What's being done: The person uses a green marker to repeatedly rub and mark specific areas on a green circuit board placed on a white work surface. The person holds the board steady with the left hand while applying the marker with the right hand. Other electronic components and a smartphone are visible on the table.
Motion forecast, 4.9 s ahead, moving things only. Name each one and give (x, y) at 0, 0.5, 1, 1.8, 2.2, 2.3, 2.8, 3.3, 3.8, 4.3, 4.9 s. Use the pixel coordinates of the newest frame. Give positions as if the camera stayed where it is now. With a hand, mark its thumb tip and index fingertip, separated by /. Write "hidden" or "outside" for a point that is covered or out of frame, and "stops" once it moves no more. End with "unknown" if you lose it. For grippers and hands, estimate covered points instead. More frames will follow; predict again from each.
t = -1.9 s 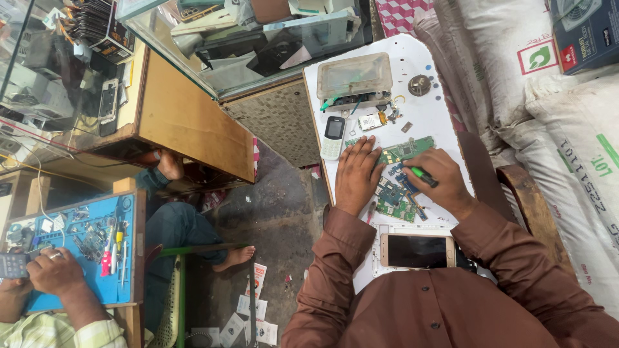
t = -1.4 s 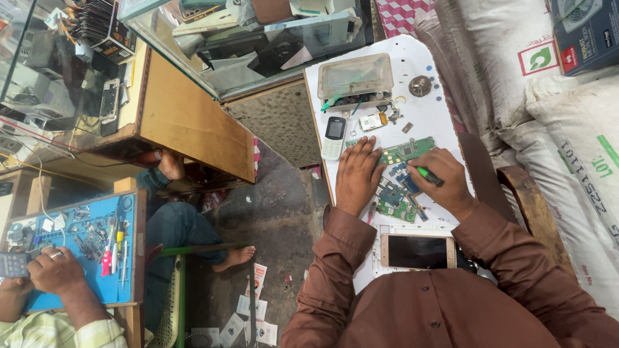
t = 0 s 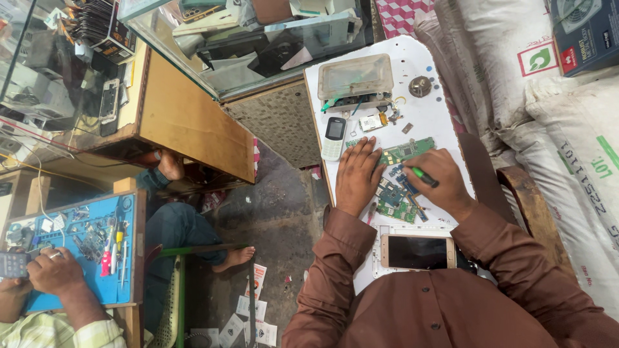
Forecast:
green and black marker: (424, 177) (422, 177) (430, 174) (425, 177) (425, 178) (422, 179) (422, 179) (425, 176) (431, 171) (427, 174) (438, 170)
long green circuit board: (404, 151) (405, 151) (405, 151) (406, 151) (406, 149) (407, 150) (407, 146) (407, 146) (408, 144) (409, 143) (415, 142)
right hand: (406, 171)/(408, 165) (405, 171)/(407, 165) (410, 166)/(411, 161) (407, 170)/(409, 164) (407, 170)/(409, 164) (406, 171)/(408, 165) (407, 171)/(409, 165) (408, 170)/(409, 164) (411, 165)/(412, 159) (410, 167)/(411, 161) (421, 164)/(423, 160)

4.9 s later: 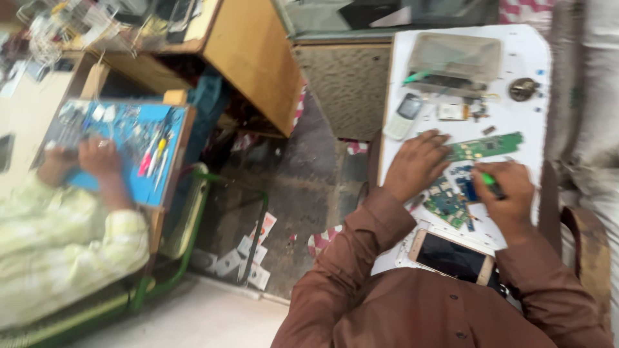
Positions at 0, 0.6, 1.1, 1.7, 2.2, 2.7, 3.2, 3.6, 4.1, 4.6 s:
green and black marker: (491, 185) (499, 183) (493, 186) (497, 182) (504, 183) (505, 182) (510, 181) (507, 182) (506, 180) (510, 178)
left hand: (448, 165)/(449, 150) (454, 165)/(453, 151) (449, 166)/(450, 153) (445, 165)/(442, 156) (449, 157)/(444, 153) (450, 155)/(443, 139) (450, 156)/(444, 142) (440, 155)/(436, 146) (431, 147)/(420, 125) (434, 146)/(427, 127)
right hand: (475, 173)/(479, 170) (483, 172)/(486, 170) (476, 174)/(481, 168) (480, 171)/(485, 163) (485, 172)/(491, 167) (486, 171)/(489, 167) (490, 168)/(490, 163) (485, 170)/(486, 160) (485, 168)/(485, 159) (490, 167)/(489, 161)

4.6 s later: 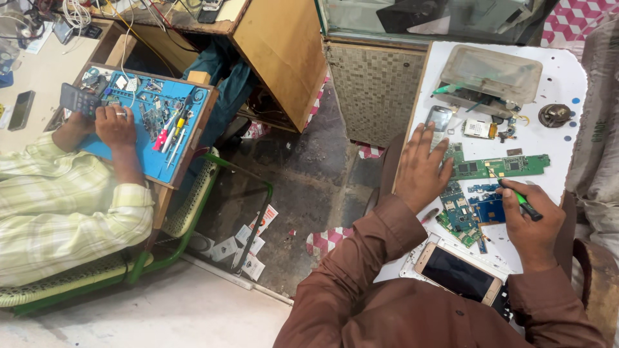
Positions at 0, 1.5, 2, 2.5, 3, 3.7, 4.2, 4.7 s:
green and black marker: (523, 203) (510, 209) (514, 207) (504, 206) stops
left hand: (450, 161)/(446, 141) (451, 165)/(447, 150) (447, 166)/(444, 149) (444, 165)/(441, 150) (443, 166)/(439, 150) stops
right hand: (505, 189)/(504, 183) (492, 193)/(492, 188) (492, 191)/(492, 185) (489, 192)/(489, 185) (488, 193)/(488, 186) (480, 194)/(481, 186) (484, 191)/(486, 183) (483, 190)/(484, 182)

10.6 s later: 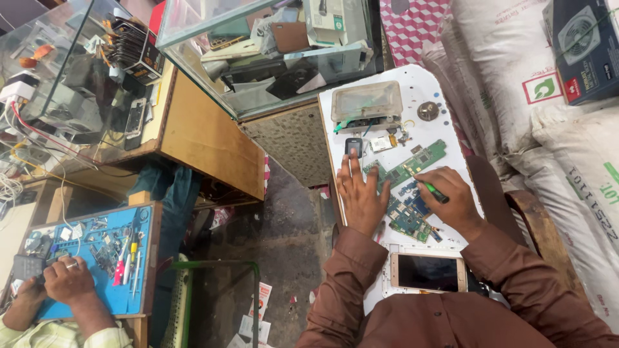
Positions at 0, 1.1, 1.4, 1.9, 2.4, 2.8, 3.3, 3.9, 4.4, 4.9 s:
green and black marker: (434, 191) (437, 190) (435, 196) (428, 201) (439, 196) (442, 197) (454, 187) (450, 187) (448, 187) (444, 188)
left hand: (388, 183)/(376, 170) (394, 190)/(384, 179) (392, 191)/(384, 181) (389, 195)/(381, 186) (391, 195)/(383, 187) (394, 196)/(387, 188) stops
right hand: (419, 187)/(417, 178) (421, 186)/(419, 177) (419, 191)/(418, 182) (418, 192)/(417, 182) (420, 189)/(422, 181) (425, 187)/(427, 181) (434, 179)/(433, 173) stops

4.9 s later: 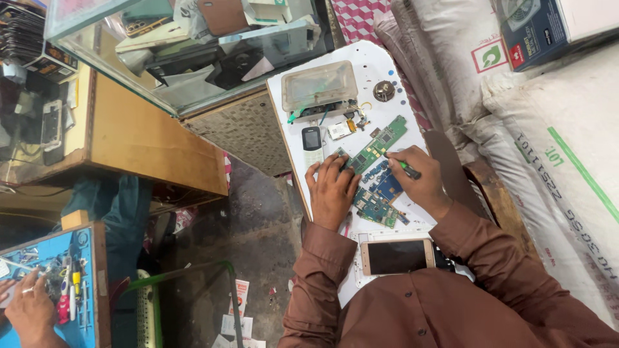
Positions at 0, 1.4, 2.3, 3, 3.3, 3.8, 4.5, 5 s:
green and black marker: (406, 167) (401, 166) (402, 165) (396, 169) (396, 167) (393, 168) (392, 171) (391, 174)
right hand: (393, 159)/(392, 153) (386, 160)/(386, 153) (386, 160)/(385, 154) (381, 165)/(381, 157) (379, 166)/(381, 157) (377, 168)/(378, 159) stops

